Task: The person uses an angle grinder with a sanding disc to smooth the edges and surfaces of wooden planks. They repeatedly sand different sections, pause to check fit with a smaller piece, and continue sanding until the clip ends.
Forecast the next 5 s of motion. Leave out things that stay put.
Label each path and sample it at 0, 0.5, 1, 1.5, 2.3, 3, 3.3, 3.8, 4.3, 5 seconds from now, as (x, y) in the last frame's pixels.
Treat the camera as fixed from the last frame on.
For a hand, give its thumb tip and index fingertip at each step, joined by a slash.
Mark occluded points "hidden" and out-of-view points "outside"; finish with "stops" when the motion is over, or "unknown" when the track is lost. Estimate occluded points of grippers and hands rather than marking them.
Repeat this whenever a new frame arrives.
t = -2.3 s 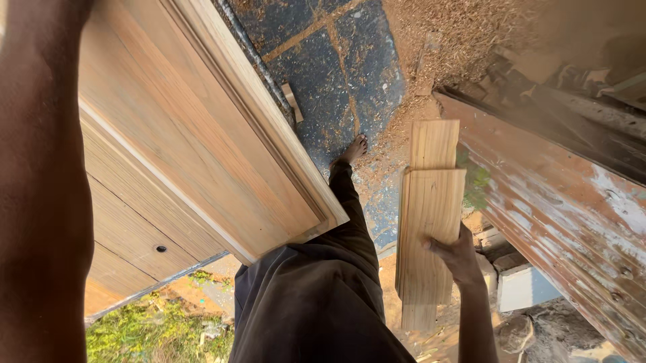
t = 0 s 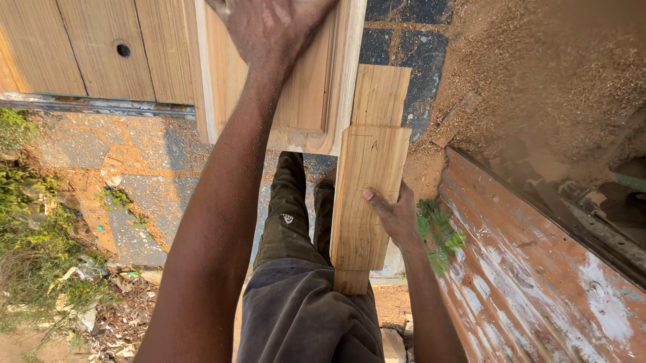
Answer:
bunch of small wooden planks: (369, 184) (484, 251) outside outside hidden hidden hidden hidden hidden hidden
large wooden door panel: (281, 61) (178, 90) (178, 90) (178, 90) (178, 90) (162, 101) (155, 124) (121, 108) stops
left hand: (343, 6)/outside outside (398, 102)/(333, 82) (438, 120)/(389, 91) (195, 227)/(193, 247) (210, 212)/(223, 207) (210, 147)/(222, 131) outside (340, 130)/(295, 116) (327, 217)/(344, 200)
right hand: (371, 192)/(380, 180) (489, 247)/(501, 242) outside outside (226, 19)/(227, 8) outside outside outside (191, 155)/(173, 79) (248, 211)/(225, 173)

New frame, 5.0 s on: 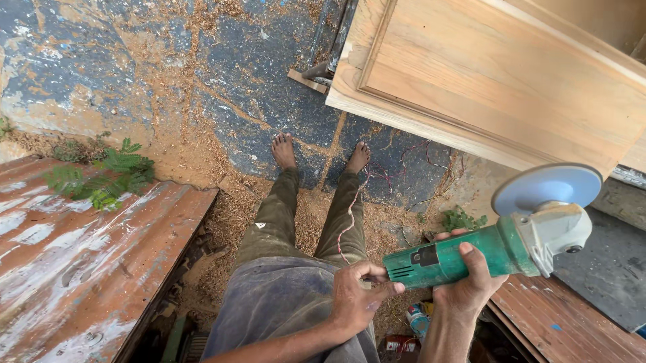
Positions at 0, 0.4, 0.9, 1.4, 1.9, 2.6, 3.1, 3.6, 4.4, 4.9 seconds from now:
green angle grinder with sanding disc: (500, 247) (400, 213) (374, 204) (379, 206) (395, 216) (374, 204) (381, 207) (398, 218) (441, 236) (445, 238)
left hand: (406, 293)/(388, 288) (387, 260)/(358, 233) (384, 217)/(360, 202) (384, 218)/(356, 206) (409, 228)/(381, 210) (388, 221)/(359, 203) (397, 221)/(368, 204) (439, 231)/(405, 214) (519, 263)/(493, 236) (521, 268)/(499, 245)
right hand: (464, 251)/(481, 229) (368, 235)/(387, 220) (342, 221)/(361, 201) (343, 221)/(362, 205) (368, 227)/(382, 215) (345, 224)/(363, 204) (352, 225)/(372, 205) (391, 230)/(406, 215) (473, 247)/(479, 236) (472, 255)/(480, 238)

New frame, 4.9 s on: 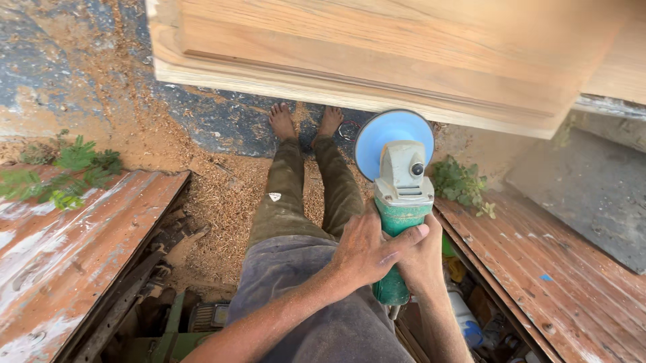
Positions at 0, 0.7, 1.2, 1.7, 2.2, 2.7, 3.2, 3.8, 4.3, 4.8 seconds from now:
green angle grinder with sanding disc: (402, 202) (269, 177) (396, 184) (481, 193) (509, 193) (531, 205) (485, 189) (530, 203) (507, 210) (266, 183)
left hand: (422, 238)/(412, 213) (290, 196)/(287, 184) (427, 208)/(400, 193) (513, 222)/(478, 196) (535, 228)/(510, 209) (540, 241)/(548, 227) (529, 212)/(490, 204) (564, 232)/(525, 217) (550, 235)/(507, 217) (299, 200)/(287, 184)
right hand: (378, 227)/(394, 206) (258, 209)/(280, 173) (381, 212)/(397, 180) (467, 214)/(476, 193) (497, 213)/(505, 196) (514, 222)/(517, 211) (484, 214)/(488, 189) (515, 224)/(516, 208) (491, 234)/(497, 209) (269, 215)/(281, 179)

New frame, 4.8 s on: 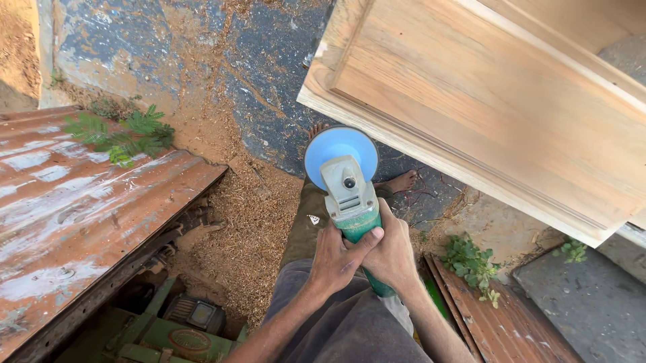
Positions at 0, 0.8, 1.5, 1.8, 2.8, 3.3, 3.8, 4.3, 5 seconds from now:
green angle grinder with sanding disc: (352, 210) (326, 171) (384, 214) (326, 186) (473, 248) (394, 223) (424, 219) (527, 268) (579, 302)
left hand: (380, 234)/(366, 216) (343, 193)/(338, 180) (386, 237)/(377, 214) (344, 206)/(338, 193) (500, 280)/(473, 256) (422, 252)/(404, 241) (455, 250)/(431, 238) (559, 307)/(522, 280) (586, 342)/(585, 325)
right hand: (348, 238)/(365, 211) (313, 198)/(333, 169) (363, 237)/(380, 224) (319, 215)/(337, 183) (454, 270)/(465, 254) (386, 251)/(405, 221) (416, 244)/(433, 219) (515, 289)/(524, 266) (557, 315)/(560, 304)

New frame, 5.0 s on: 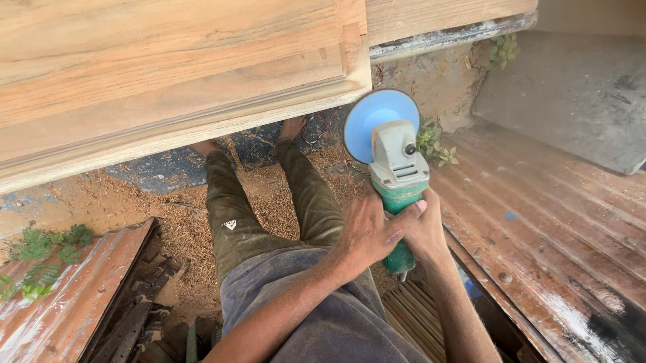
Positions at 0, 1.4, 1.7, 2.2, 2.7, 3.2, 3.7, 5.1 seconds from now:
green angle grinder with sanding disc: (398, 179) (405, 184) (377, 195) (370, 169) (413, 178) (378, 173) (462, 196) (349, 220)
left hand: (411, 218)/(412, 198) (431, 211)/(401, 197) (404, 213)/(377, 195) (404, 189)/(379, 183) (444, 204)/(413, 189) (415, 196)/(382, 185) (445, 270)/(431, 203) (98, 252)/(49, 235)
right hand: (382, 207)/(392, 189) (390, 212)/(399, 190) (367, 220)/(375, 191) (367, 199)/(372, 162) (401, 208)/(408, 185) (379, 206)/(383, 171) (440, 221)/(439, 199) (323, 238)/(343, 208)

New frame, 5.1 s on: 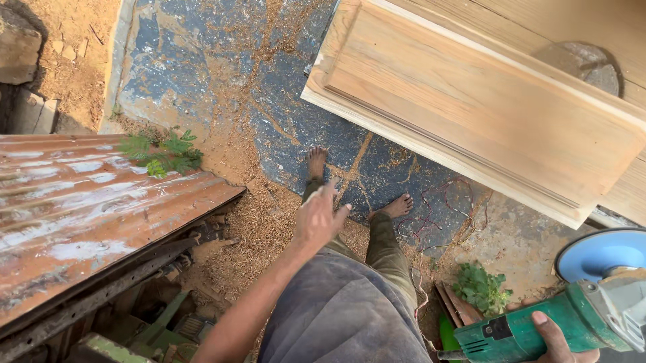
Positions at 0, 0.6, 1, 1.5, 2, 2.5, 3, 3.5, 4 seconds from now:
green angle grinder with sanding disc: (570, 318) (439, 252) (439, 240) (330, 328) (250, 166) (289, 119) (300, 118) (294, 127) (304, 132)
left hand: (350, 205)/(334, 175) (292, 165)/(291, 154) (339, 257)/(348, 233) (256, 261)/(286, 228) (217, 149)/(237, 137) (268, 136)/(285, 124) (277, 136)/(291, 123) (273, 144)/(284, 129) (283, 148)/(289, 132)
right hand: (537, 316)/(560, 306) (400, 247)/(426, 238) (398, 227)/(431, 228) (324, 297)/(342, 308) (228, 139)/(250, 163) (262, 96)/(284, 122) (276, 95)/(295, 121) (269, 102)/(287, 127) (282, 105)/(297, 132)

